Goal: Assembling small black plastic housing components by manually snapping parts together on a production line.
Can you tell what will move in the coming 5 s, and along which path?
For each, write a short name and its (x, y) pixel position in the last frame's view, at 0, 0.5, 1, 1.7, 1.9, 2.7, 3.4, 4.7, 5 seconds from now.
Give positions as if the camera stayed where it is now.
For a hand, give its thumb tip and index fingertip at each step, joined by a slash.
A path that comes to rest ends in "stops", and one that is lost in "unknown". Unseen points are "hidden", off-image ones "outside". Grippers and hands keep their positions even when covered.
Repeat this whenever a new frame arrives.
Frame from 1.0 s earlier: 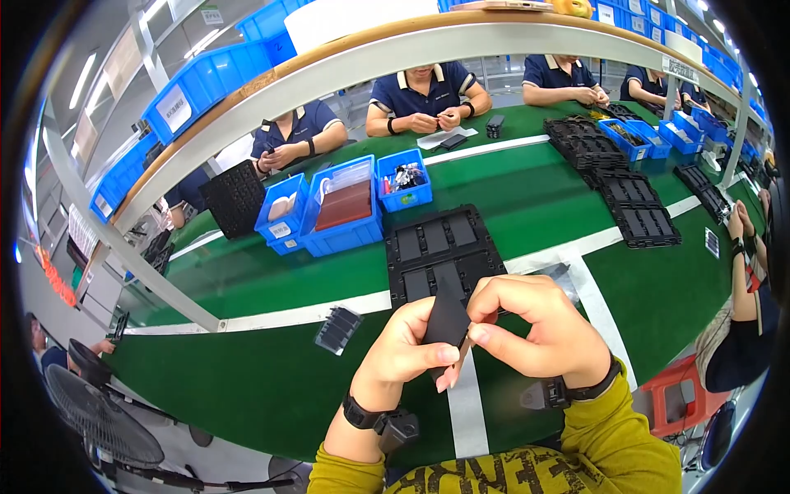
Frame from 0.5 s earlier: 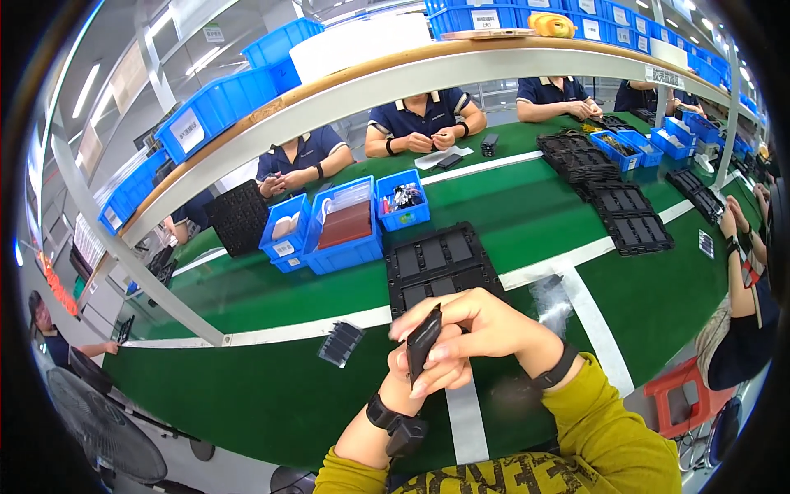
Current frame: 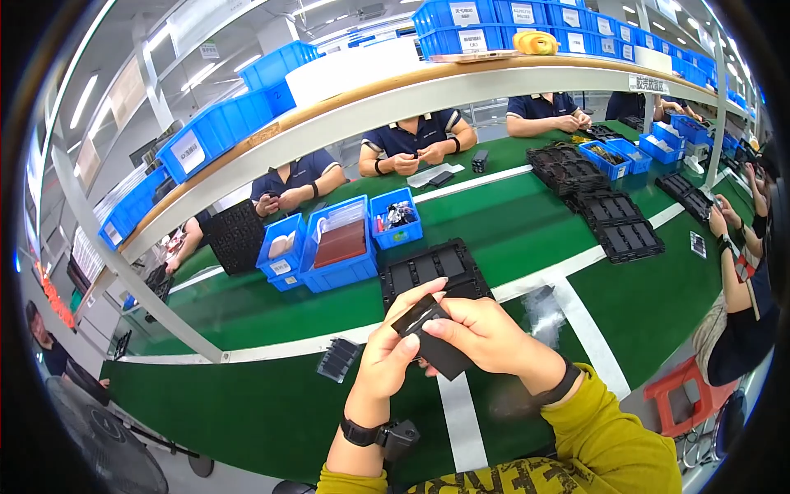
black rectangular plastic housing: (432, 337) (431, 349) (435, 346) (415, 354) (424, 340) (424, 361) (435, 328) (465, 302) (465, 302)
left hand: (421, 345)/(441, 294) (412, 347)/(423, 293) (413, 341)/(411, 296) (405, 329)/(383, 287) (409, 343)/(369, 280) (423, 348)/(428, 305) (383, 364)/(376, 322) (351, 360)/(332, 345) (340, 358)/(320, 343)
right hand: (428, 325)/(419, 329) (432, 350)/(421, 350) (429, 345)/(422, 341) (418, 356)/(414, 347) (429, 338)/(420, 334) (436, 389)/(430, 381) (450, 343)/(449, 340) (551, 365)/(550, 361) (561, 303)/(561, 298)

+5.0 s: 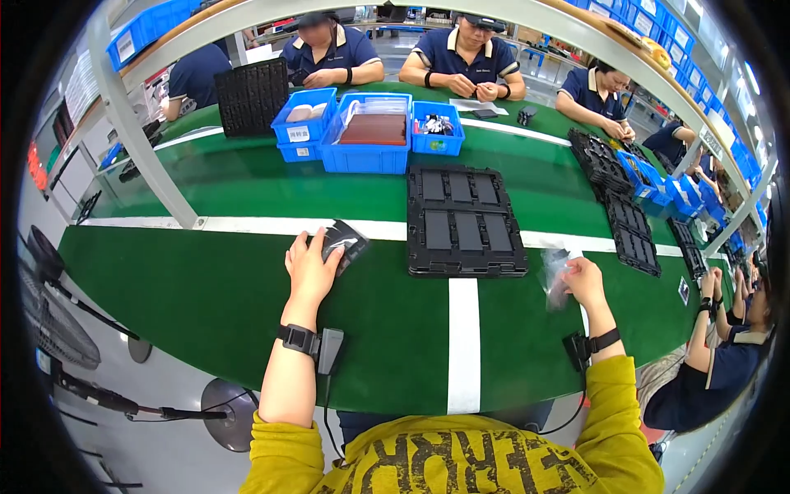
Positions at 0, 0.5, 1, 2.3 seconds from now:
clear film sheet with black adhesive strips: (344, 245) (490, 273) (493, 310) (442, 328)
left hand: (338, 250)/(319, 228) (462, 301)/(481, 255) (469, 332)/(490, 290) (436, 334)/(439, 298)
right hand: (567, 274)/(568, 270) (515, 283)/(519, 272) (506, 301)/(501, 300) (441, 202)/(454, 190)

